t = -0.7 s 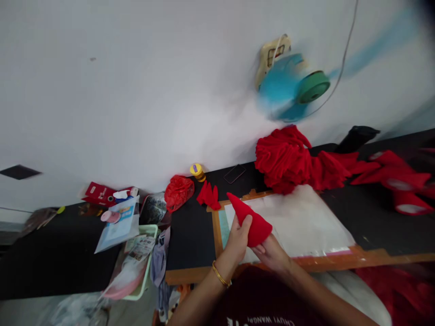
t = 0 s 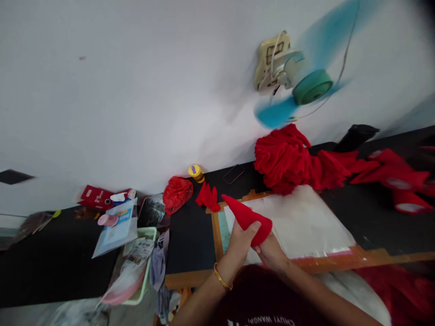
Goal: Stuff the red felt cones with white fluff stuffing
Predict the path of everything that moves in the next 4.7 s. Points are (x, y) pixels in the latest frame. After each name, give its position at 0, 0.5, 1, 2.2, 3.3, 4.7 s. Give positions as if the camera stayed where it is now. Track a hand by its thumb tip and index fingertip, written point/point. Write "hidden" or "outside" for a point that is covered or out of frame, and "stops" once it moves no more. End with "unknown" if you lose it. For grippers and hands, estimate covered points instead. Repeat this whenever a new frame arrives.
red felt cone: (249, 219) (234, 212) (233, 212) (237, 219) (238, 225) (237, 221)
right hand: (248, 226)/(254, 236) (243, 226)/(236, 217) (243, 230)/(232, 217) (244, 238)/(236, 231) (244, 231)/(246, 234) unknown

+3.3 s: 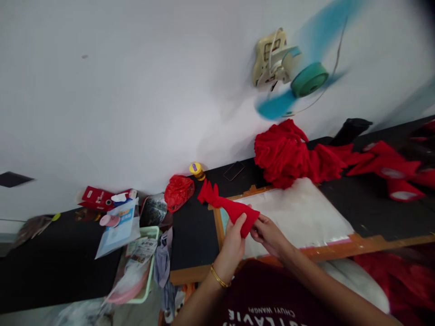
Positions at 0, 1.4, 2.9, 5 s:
red felt cone: (241, 216) (240, 213) (239, 203) (238, 214)
left hand: (246, 214)/(247, 206) (243, 204)/(229, 195) (239, 200)/(239, 196) unknown

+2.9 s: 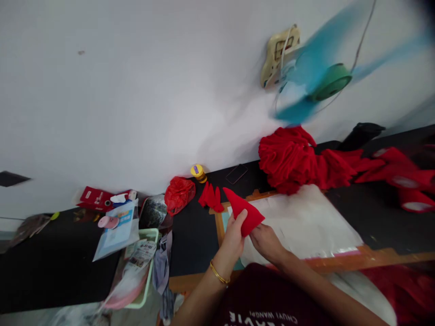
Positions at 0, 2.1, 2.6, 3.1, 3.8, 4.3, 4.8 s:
red felt cone: (244, 212) (243, 225) (245, 223) (247, 220) (240, 221) stops
right hand: (251, 231)/(244, 233) (256, 243)/(241, 234) (253, 238)/(245, 236) (257, 241)/(249, 240) (247, 218)/(249, 232) (250, 235)/(240, 225) (249, 229)/(247, 231)

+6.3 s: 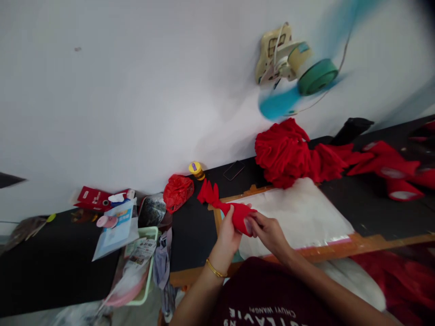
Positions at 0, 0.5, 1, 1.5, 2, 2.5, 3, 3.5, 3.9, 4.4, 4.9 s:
red felt cone: (241, 217) (240, 218) (238, 217) (241, 211) (242, 215) (244, 217) (242, 211) (234, 206) (241, 203) (240, 203) (235, 203)
left hand: (236, 205)/(246, 205) (241, 209)/(239, 207) (236, 209)/(237, 208) (243, 206)/(242, 199) (237, 208)/(243, 201) (246, 210)/(247, 205) (232, 196)/(237, 203) (225, 196)/(233, 199) (236, 198)/(239, 204) (234, 198)/(241, 200) (240, 209)/(235, 209)
right hand: (251, 221)/(245, 222) (253, 221)/(250, 222) (253, 212)/(253, 215) (250, 224)/(242, 226) (247, 236)/(244, 236) (243, 239)/(236, 232) (243, 236)/(244, 235) (255, 228)/(244, 217) (247, 224)/(236, 209) (247, 221)/(235, 208) (258, 221)/(246, 214)

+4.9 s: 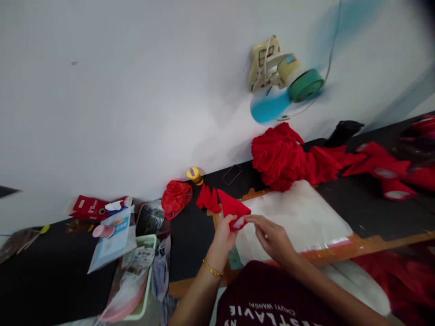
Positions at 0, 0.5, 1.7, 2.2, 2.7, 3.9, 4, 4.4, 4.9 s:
red felt cone: (233, 208) (243, 212) (250, 226) (234, 215) (238, 211) (241, 219) (241, 220) (238, 218) (249, 230)
left hand: (238, 215)/(234, 214) (247, 220)/(247, 214) (253, 227)/(256, 227) (235, 216)/(235, 209) (233, 210)/(236, 209) (241, 217)/(237, 210) (240, 215)/(237, 211) (242, 226)/(236, 216) (236, 244)/(229, 233)
right hand: (257, 226)/(244, 219) (246, 226)/(237, 211) (243, 200)/(234, 210) (251, 214)/(254, 211) (245, 226)/(244, 228) (250, 220)/(245, 218) (251, 221)/(247, 219) (275, 227)/(273, 230) (264, 243)/(264, 230)

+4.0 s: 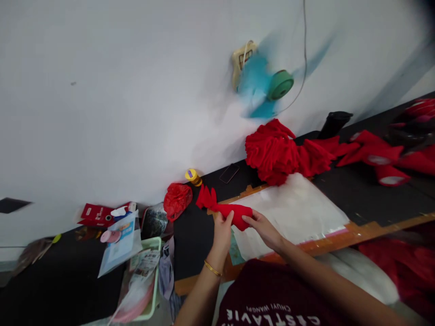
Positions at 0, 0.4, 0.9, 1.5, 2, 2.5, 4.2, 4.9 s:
red felt cone: (235, 216) (235, 215) (248, 226) (239, 218) (239, 217) (238, 212) (233, 213) (242, 216)
left hand: (233, 211)/(231, 207) (240, 222)/(233, 213) (234, 240)/(227, 230) (236, 251)/(232, 238) (233, 244)/(230, 233) (235, 239)/(229, 229) (221, 210)/(221, 208) (234, 218)/(235, 212)
right hand: (244, 215)/(241, 214) (269, 220)/(268, 224) (262, 238)/(262, 225) (256, 211)/(253, 211) (239, 215)/(237, 212) (241, 212)/(241, 209) (242, 217)/(241, 219) (246, 217)/(246, 209)

